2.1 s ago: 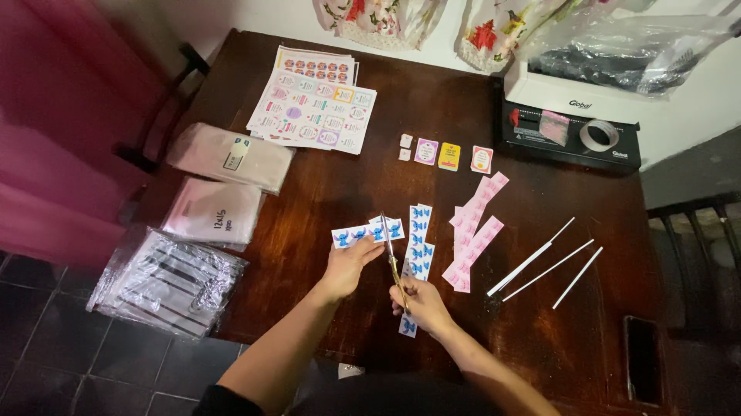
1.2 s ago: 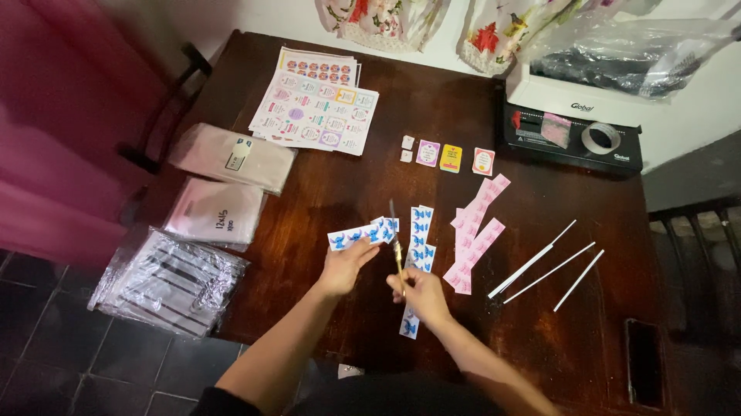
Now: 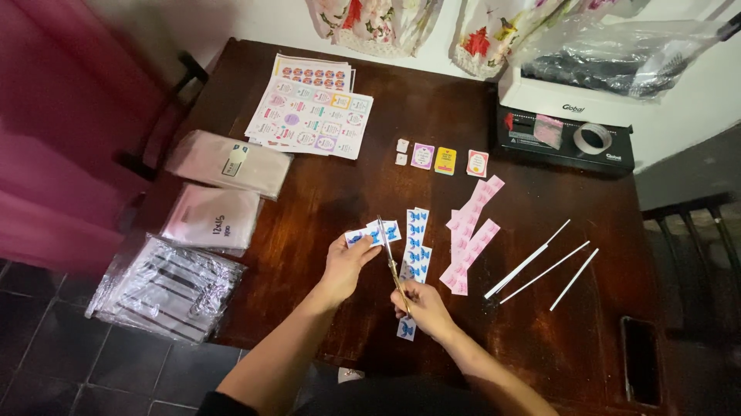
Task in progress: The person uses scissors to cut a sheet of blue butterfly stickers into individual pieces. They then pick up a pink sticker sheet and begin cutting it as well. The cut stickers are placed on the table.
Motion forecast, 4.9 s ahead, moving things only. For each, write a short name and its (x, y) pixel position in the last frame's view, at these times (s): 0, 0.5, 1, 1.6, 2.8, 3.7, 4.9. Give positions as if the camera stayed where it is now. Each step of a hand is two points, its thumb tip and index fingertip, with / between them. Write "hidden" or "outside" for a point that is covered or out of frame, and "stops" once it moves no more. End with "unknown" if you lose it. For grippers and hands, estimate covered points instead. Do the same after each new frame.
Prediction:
gold-handled scissors: (393, 266) (391, 265) (390, 265) (389, 265) (390, 273) (389, 272) (471, 316)
left hand: (368, 236)/(371, 234) (367, 237)/(371, 236) (367, 237)/(370, 234) (360, 241)/(364, 240) (371, 244)/(371, 244) (371, 244)/(370, 246) (421, 276)/(414, 253)
right hand: (393, 296)/(393, 299) (391, 294)/(393, 300) (390, 294)/(393, 303) (387, 290)/(393, 301) (390, 297)/(394, 307) (386, 296)/(394, 309) (462, 345)/(474, 349)

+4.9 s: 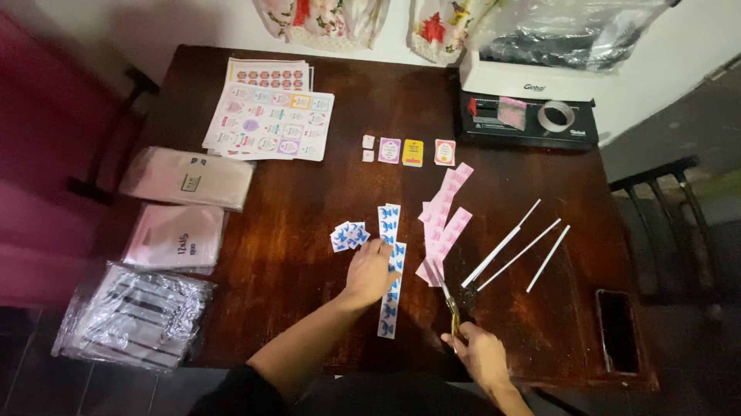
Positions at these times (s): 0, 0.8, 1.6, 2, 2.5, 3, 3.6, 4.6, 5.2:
gold-handled scissors: (450, 304) (447, 314) (391, 204) (387, 193) (373, 278) (364, 272) (365, 270) (363, 263) (363, 271)
long blue sticker strip: (388, 229) (381, 244) (349, 282) (311, 270) (311, 257) (317, 256) stops
left hand: (397, 271)/(388, 248) (378, 237)/(376, 201) (362, 254)/(360, 228) (344, 266)/(357, 263) (338, 251)/(346, 247) (342, 252)/(350, 250) (345, 251)/(351, 249) (320, 255)/(325, 253) (329, 251)/(334, 245)
right hand: (444, 334)/(456, 337) (445, 348)/(459, 346) (381, 244)/(386, 237) (364, 235)/(371, 229) (373, 309)/(373, 308) (365, 299)/(369, 306) (364, 298)/(370, 305) (361, 287)/(370, 300) (366, 297)/(368, 306)

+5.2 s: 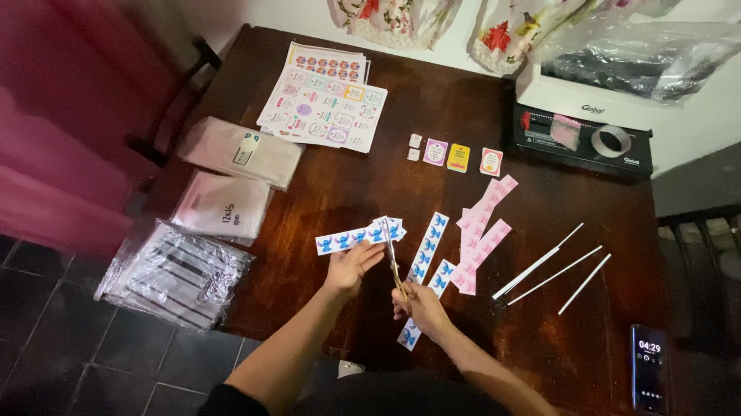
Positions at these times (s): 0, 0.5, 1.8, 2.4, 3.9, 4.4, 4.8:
long blue sticker strip: (354, 238) (364, 240) (352, 238) (365, 237) (373, 240) (368, 238) (382, 237)
left hand: (364, 240)/(370, 236) (371, 243)/(378, 242) (347, 242)/(354, 237) (360, 240)/(364, 237) (361, 241)/(364, 240) (354, 240)/(357, 242) (368, 239)/(372, 240)

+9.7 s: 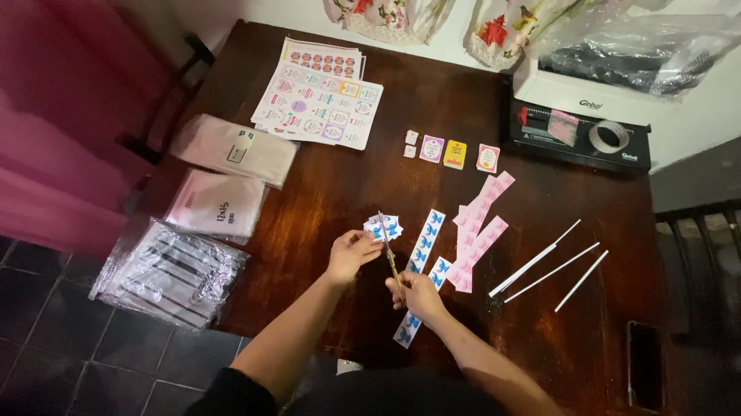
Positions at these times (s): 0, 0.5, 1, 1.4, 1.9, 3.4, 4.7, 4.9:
gold-handled scissors: (391, 258) (388, 259) (450, 288) (489, 308) (495, 309) (431, 225) (397, 269) (396, 267)
long blue sticker strip: (425, 243) (425, 243) (425, 243) (425, 243) (420, 254) (363, 254) (356, 248) (356, 246)
left hand: (370, 235)/(371, 237) (374, 243)/(371, 228) (388, 235)/(379, 205) (436, 233)/(442, 205) (418, 236)/(432, 210) (382, 254)/(390, 255) (372, 247)/(380, 246) (373, 246)/(380, 243)
right hand: (387, 280)/(392, 294) (382, 276)/(391, 292) (443, 310)/(444, 321) (483, 336)/(483, 349) (486, 339)/(487, 351) (420, 253)/(422, 261) (397, 295)/(400, 306) (396, 294)/(401, 305)

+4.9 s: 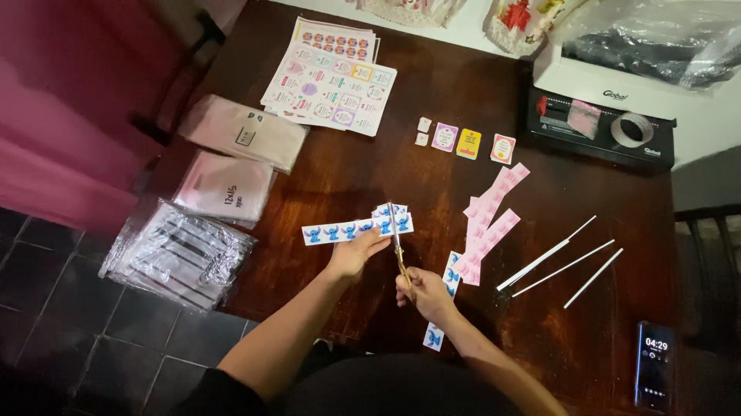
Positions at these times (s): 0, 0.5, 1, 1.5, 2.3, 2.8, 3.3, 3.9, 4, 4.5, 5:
long blue sticker strip: (358, 230) (347, 229) (341, 225) (367, 225) (367, 225) (354, 222) (372, 222) (376, 223) (376, 223) (375, 222) (361, 216)
left hand: (375, 230)/(383, 228) (363, 227)/(369, 226) (344, 225)/(347, 223) (368, 224)/(380, 223) (366, 224)/(377, 223) (352, 225)/(357, 223) (372, 225)/(380, 220) (375, 225)/(382, 220) (375, 225)/(382, 219) (365, 224)/(372, 221) (352, 218)/(356, 215)

